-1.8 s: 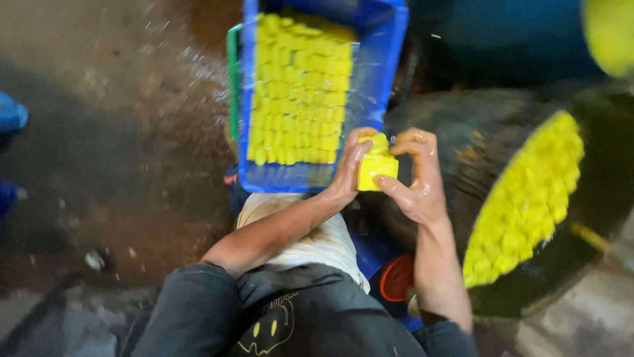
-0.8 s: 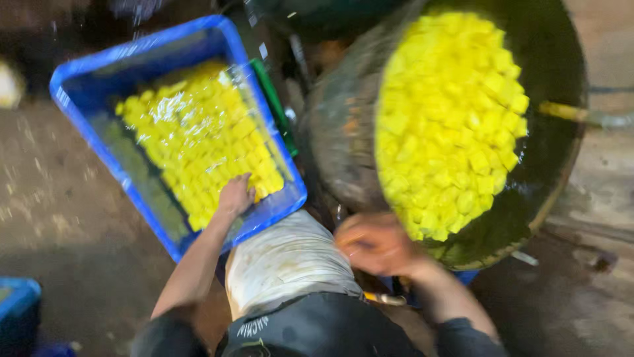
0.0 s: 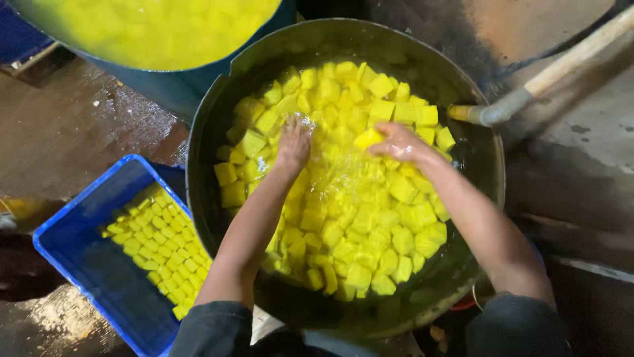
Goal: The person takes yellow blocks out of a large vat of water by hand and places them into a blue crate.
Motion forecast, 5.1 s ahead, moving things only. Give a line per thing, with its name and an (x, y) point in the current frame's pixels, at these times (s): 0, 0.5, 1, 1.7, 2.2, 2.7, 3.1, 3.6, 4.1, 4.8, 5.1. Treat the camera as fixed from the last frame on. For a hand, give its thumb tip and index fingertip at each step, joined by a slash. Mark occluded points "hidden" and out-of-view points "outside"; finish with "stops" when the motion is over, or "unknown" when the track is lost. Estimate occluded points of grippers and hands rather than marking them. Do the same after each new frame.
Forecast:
stack of yellow blocks: (369, 140) (383, 123) (300, 123) (172, 211) (206, 254) (232, 277) hidden hidden hidden hidden hidden
stack of yellow blocks: hidden hidden hidden hidden hidden hidden hidden hidden (368, 115) (348, 93) (302, 100)
left hand: (306, 136)/(309, 122) (319, 123)/(308, 105) (262, 118)/(283, 112) (141, 195)/(161, 192) (196, 242)/(201, 223) (242, 304)/(252, 295) (237, 290)/(227, 281) (311, 162)/(319, 154) (323, 144)/(319, 136) (325, 94)/(327, 89) (279, 88)/(303, 83)
right hand: (372, 148)/(374, 125) (382, 133)/(379, 117) (311, 117)/(297, 97) (304, 179)/(302, 159) (189, 278)/(182, 255) (234, 287)/(230, 278) (198, 314)/(193, 289) (331, 214)/(339, 203) (368, 120)/(365, 100) (361, 82)/(354, 73) (357, 154)/(356, 134)

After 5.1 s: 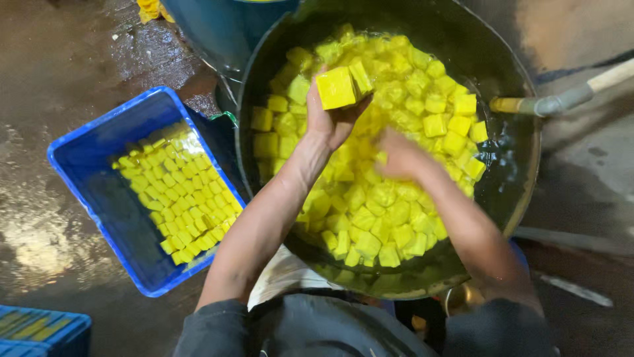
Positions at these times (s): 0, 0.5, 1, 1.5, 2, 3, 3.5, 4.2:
stack of yellow blocks: (342, 85) (248, 177) (244, 197) (237, 229) hidden hidden hidden hidden
stack of yellow blocks: hidden hidden hidden hidden hidden (371, 70) (350, 83) (216, 181)
left hand: (320, 69)/(346, 68) (222, 170)/(236, 156) (228, 205)/(253, 199) (247, 237)/(238, 217) (342, 141)/(344, 126) (366, 137)/(364, 125) (326, 70)/(348, 70) (191, 169)/(210, 158)
right hand: (382, 153)/(383, 132) (309, 187)/(297, 157) (228, 197)/(232, 203) (219, 243)/(218, 220) (388, 158)/(391, 140) (369, 82)/(371, 69) (359, 86)/(355, 65) (320, 171)/(314, 150)

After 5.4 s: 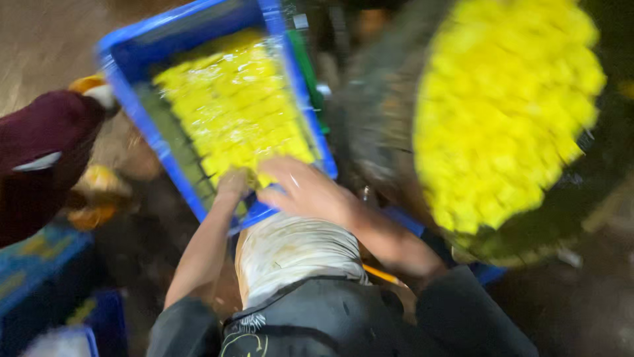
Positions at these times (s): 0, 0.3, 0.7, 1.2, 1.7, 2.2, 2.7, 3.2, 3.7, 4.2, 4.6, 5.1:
stack of yellow blocks: hidden hidden hidden hidden (590, 15) outside (388, 96) (317, 117) (298, 137) hidden hidden hidden
left hand: (262, 180)/(252, 171) (372, 128)/(373, 118) (383, 114)/(380, 112) (441, 65)/(456, 53) outside outside (368, 72)/(385, 60) (298, 115)/(326, 106) (285, 139)/(279, 124) (342, 99)/(341, 83) (418, 89)/(424, 72) (431, 84)/(431, 66)
right hand: (277, 193)/(274, 170) (477, 137)/(490, 118) (437, 77)/(439, 59) (491, 43)/(496, 31) (618, 8)/outside (485, 69)/(490, 58) (486, 120)/(491, 91) (303, 112)/(297, 114) (291, 150)/(292, 126) (474, 123)/(485, 109) (455, 107)/(455, 96) (477, 38)/(468, 25)

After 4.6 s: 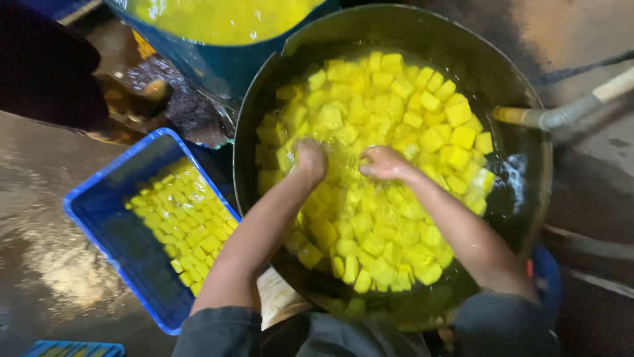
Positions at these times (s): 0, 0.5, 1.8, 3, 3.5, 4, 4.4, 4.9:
stack of yellow blocks: hidden (339, 109) (233, 211) hidden hidden hidden hidden hidden
stack of yellow blocks: hidden hidden hidden hidden hidden (401, 94) (415, 99) (314, 127)
left hand: (323, 164)/(326, 146) (325, 159)/(323, 142) (208, 201)/(224, 192) (195, 213)/(188, 211) (322, 151)/(320, 148) (351, 154)/(351, 145) (357, 124)/(356, 111) (299, 109)/(327, 107)
right hand: (361, 167)/(362, 155) (336, 114)/(331, 103) (250, 242)/(239, 212) (273, 248)/(270, 238) (350, 204)/(348, 196) (399, 106)/(404, 98) (418, 95)/(411, 85) (331, 144)/(335, 125)

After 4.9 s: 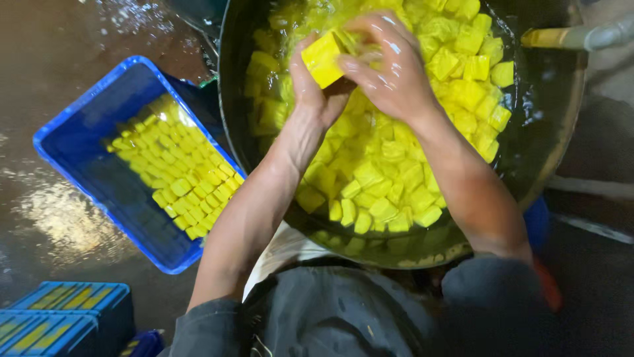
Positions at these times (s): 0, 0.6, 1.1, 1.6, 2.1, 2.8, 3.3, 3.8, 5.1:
stack of yellow blocks: (328, 58) (228, 151) (219, 161) (239, 182) hidden hidden hidden hidden hidden
stack of yellow blocks: hidden hidden hidden hidden hidden (393, 40) outside (367, 106) (214, 184)
left hand: (308, 35)/(342, 32) (196, 142)/(213, 125) (205, 168)/(229, 146) (251, 202)/(250, 194) (209, 149)/(205, 143) (286, 110)/(287, 102) (359, 41)/(361, 25) (362, 49)/(370, 28) (238, 207)/(249, 198)
right hand: (350, 76)/(355, 52) (345, 156)/(332, 124) (197, 155)/(201, 160) (219, 183)/(220, 163) (354, 128)/(348, 114) (395, 55)/(385, 35) (429, 17)/outside (375, 115)/(377, 104) (202, 186)/(212, 190)

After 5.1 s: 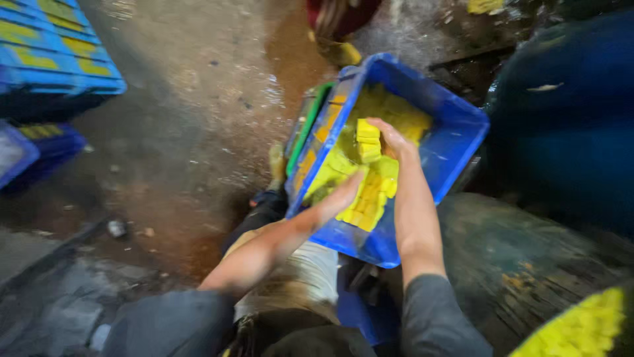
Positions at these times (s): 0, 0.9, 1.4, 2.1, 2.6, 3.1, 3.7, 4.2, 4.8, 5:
stack of yellow blocks: hidden hidden (520, 285) outside (633, 282) (620, 290) (442, 178) (406, 158) hidden hidden
left hand: (363, 185)/(369, 188) (499, 206)/(506, 200) (493, 219)/(489, 214) (511, 256)/(514, 261) outside outside (430, 164)/(439, 167) (326, 199)/(328, 200) (448, 228)/(446, 217) (544, 261)/(561, 258)
right hand: (366, 131)/(357, 137) (529, 326)/(533, 321) (509, 287)/(523, 273) outside/(614, 349) outside (569, 321)/(578, 312) (465, 180)/(447, 164) (391, 151)/(408, 146) (489, 300)/(499, 297) (459, 284)/(469, 279)

